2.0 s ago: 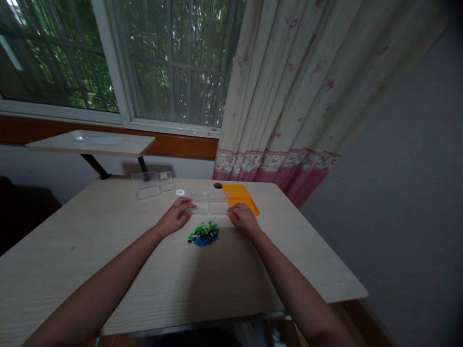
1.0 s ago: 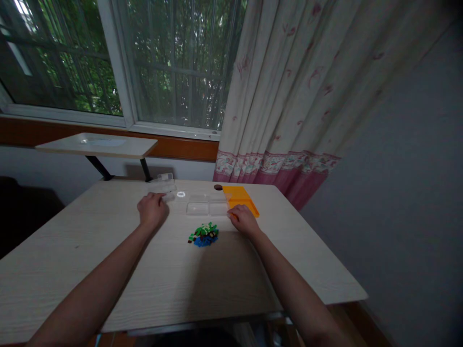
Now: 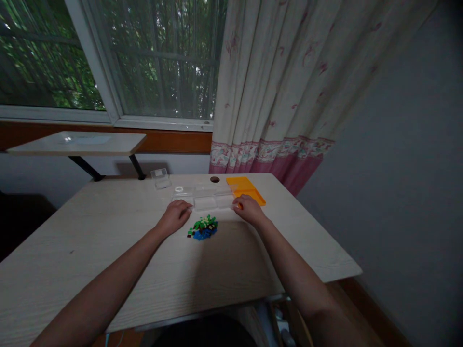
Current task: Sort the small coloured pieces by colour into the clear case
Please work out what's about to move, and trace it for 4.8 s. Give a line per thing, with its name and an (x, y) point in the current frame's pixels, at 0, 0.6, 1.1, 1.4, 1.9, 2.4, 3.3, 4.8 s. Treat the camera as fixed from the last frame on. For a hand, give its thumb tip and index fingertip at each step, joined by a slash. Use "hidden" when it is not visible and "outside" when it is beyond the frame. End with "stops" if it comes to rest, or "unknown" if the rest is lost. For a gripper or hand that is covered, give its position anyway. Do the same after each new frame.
left hand: (191, 211)/(193, 209) (193, 212)/(191, 212) (193, 213)/(193, 214) (194, 212)/(193, 214) (190, 208)/(192, 206) (198, 246)/(200, 221) (200, 234)/(195, 227) (198, 224)/(197, 224)
right hand: (234, 208)/(234, 205) (234, 209)/(236, 208) (235, 210)/(237, 210) (234, 210)/(237, 210) (228, 206)/(232, 202) (213, 232)/(210, 220) (212, 227)/(209, 223) (213, 223)/(209, 224)

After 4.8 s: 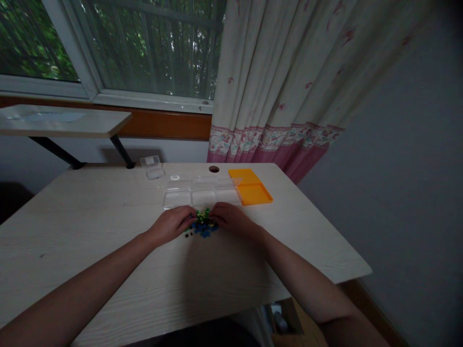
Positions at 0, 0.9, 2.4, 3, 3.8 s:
left hand: (195, 220)/(195, 219) (193, 220)/(196, 218) (195, 221)/(195, 219) (193, 216)/(193, 213) (184, 204)/(185, 200)
right hand: (212, 218)/(208, 219) (214, 213)/(210, 211) (215, 201)/(211, 198) (215, 204)/(209, 203) (205, 218)/(200, 215)

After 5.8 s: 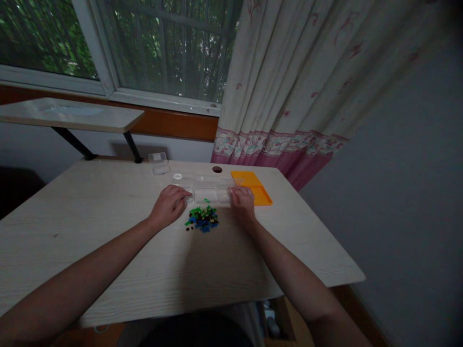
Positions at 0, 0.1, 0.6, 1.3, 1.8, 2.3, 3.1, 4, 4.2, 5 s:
left hand: (183, 199)/(191, 196) (185, 202)/(193, 199) (196, 231)/(196, 219) (194, 227)/(186, 221) (195, 221)/(194, 215) (194, 224)/(196, 220) (194, 220)/(194, 218) (194, 223)/(194, 219) (193, 222)/(194, 220) (189, 215)/(194, 211)
right hand: (232, 192)/(228, 190) (231, 191)/(227, 190) (228, 193)/(224, 193) (207, 222)/(206, 216) (210, 217)/(210, 217) (211, 227)/(208, 223) (216, 211)/(212, 210) (204, 219)/(203, 217) (205, 217)/(205, 216) (216, 207)/(216, 208)

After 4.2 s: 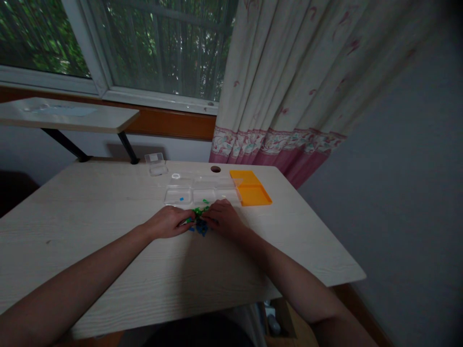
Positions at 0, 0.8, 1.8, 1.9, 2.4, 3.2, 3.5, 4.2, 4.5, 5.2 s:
left hand: (192, 224)/(192, 221) (188, 217)/(193, 212) (192, 233)/(192, 223) (192, 234)/(192, 223) (192, 233)/(193, 223) (192, 232)/(193, 223) (192, 232)/(193, 223) (193, 231)/(194, 222) (194, 229)/(190, 226) (196, 224)/(193, 224)
right hand: (204, 218)/(204, 217) (215, 207)/(215, 209) (212, 217)/(210, 216) (210, 219)/(208, 217) (206, 220)/(203, 218) (209, 221)/(208, 221) (236, 194)/(233, 192) (247, 187)/(242, 186) (217, 213)/(213, 212) (205, 221)/(202, 217)

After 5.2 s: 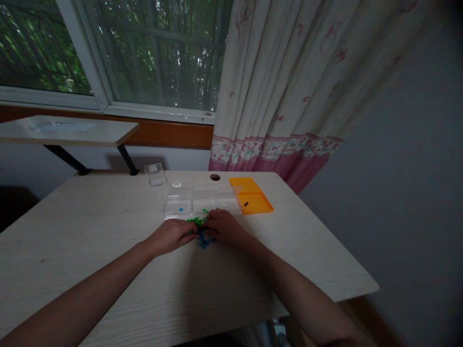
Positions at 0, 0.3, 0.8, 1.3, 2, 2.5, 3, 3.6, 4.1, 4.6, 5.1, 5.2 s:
left hand: (197, 236)/(194, 236) (196, 233)/(192, 234) (194, 230)/(196, 226) (188, 227)/(195, 221) (185, 228)/(194, 220) (186, 228)/(194, 222) (186, 228)/(194, 221) (186, 225)/(193, 219) (194, 232)/(191, 225) stops
right hand: (206, 232)/(203, 228) (207, 231)/(203, 228) (208, 228)/(205, 226) (211, 223)/(209, 223) (214, 211)/(214, 214) (224, 205)/(222, 203) (246, 197)/(246, 202) (234, 201)/(233, 204) (223, 211)/(223, 214) (220, 214)/(220, 218) stops

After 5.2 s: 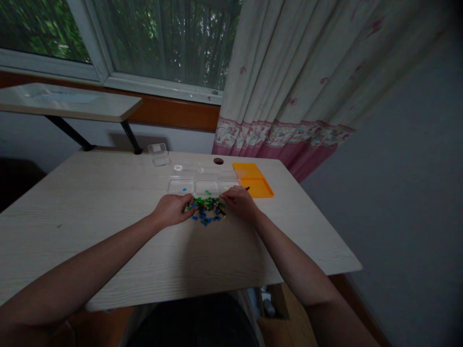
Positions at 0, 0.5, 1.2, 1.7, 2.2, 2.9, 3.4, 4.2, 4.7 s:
small green piece: hidden hidden hidden hidden hidden hidden (223, 204) (223, 187) (219, 185)
left hand: (195, 208)/(190, 205) (195, 205)/(190, 207) (194, 208)/(192, 206) (191, 208)/(193, 206) (186, 193)/(185, 190) (180, 185)/(180, 183) (185, 190)/(186, 189) (187, 193)/(188, 191) (188, 194)/(188, 192)
right hand: (222, 197)/(222, 201) (223, 197)/(222, 200) (222, 197)/(222, 201) (222, 197)/(222, 201) (222, 197)/(222, 201) (222, 198)/(222, 201) (225, 206)/(224, 207) (225, 189)/(225, 190) (222, 187)/(222, 187)

